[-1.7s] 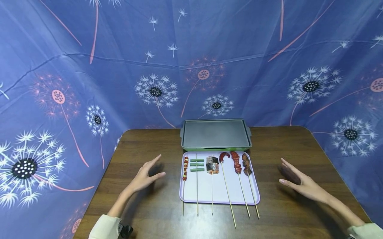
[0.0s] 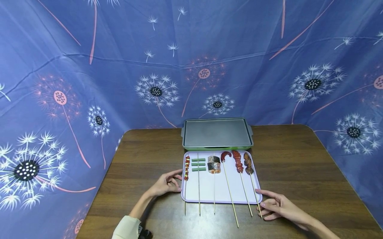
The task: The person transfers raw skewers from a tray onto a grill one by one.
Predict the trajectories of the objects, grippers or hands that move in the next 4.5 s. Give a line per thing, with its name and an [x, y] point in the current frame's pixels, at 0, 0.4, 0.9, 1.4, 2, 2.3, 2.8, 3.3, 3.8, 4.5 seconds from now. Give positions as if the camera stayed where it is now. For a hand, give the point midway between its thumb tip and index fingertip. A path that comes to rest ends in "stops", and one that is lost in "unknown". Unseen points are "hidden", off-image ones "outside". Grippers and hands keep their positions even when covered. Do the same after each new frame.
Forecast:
brown meat skewer: [249, 169] [249, 168] [249, 168] [252, 166] [257, 163] [262, 157] [264, 144] [258, 134] [248, 135] [244, 133]
right hand: [264, 200] [262, 204] [264, 206] [266, 205] [271, 201] [274, 194] [277, 178] [273, 168] [262, 166] [257, 161]

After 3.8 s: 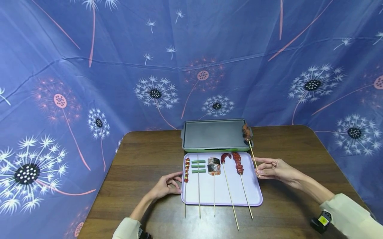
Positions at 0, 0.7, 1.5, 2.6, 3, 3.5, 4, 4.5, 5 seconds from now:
right hand: [262, 168] [257, 162] [261, 167] [260, 200] [257, 205] [253, 208] [252, 208] [253, 209] [255, 210]

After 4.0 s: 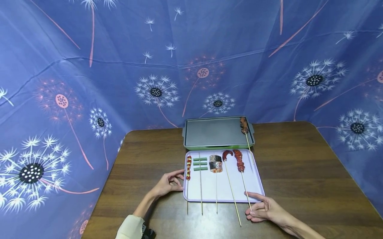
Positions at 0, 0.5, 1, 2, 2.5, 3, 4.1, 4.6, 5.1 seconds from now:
red meat skewer: [241, 165] [242, 165] [243, 165] [241, 162] [240, 152] [238, 140] [236, 128] stops
right hand: [254, 205] [255, 206] [257, 207] [257, 207] [254, 196] [249, 180] [245, 157] stops

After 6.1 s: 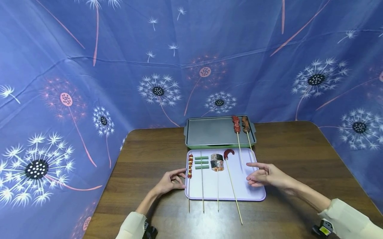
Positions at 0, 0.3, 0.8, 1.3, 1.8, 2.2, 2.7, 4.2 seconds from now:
curved red octopus tentacle skewer: [226, 156] [226, 156] [226, 156] [226, 156] [226, 156] [226, 155] [223, 155] [221, 130]
right hand: [255, 172] [254, 181] [248, 198] [244, 201] [242, 205] [241, 205] [241, 208] [234, 175]

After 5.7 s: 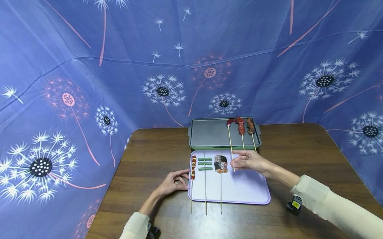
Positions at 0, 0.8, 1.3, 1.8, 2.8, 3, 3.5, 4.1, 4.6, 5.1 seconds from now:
left hand: [192, 182] [192, 182] [192, 182] [192, 182] [192, 183] [192, 188] [194, 200] [197, 202] [195, 201] [188, 198]
right hand: [238, 159] [235, 161] [240, 162] [264, 171] [271, 181] stops

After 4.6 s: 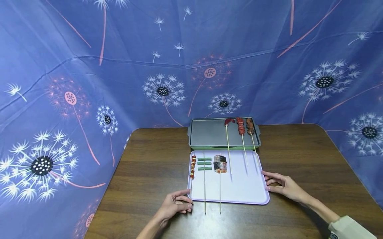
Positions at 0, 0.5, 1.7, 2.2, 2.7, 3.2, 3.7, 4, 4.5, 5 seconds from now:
thin orange and yellow chunk skewer: [193, 169] [188, 166] [186, 141] [192, 131] [195, 132] stops
left hand: [194, 201] [187, 198] [188, 169] [194, 156] [197, 155] [197, 156] [197, 156] [194, 158] [194, 177] [205, 198]

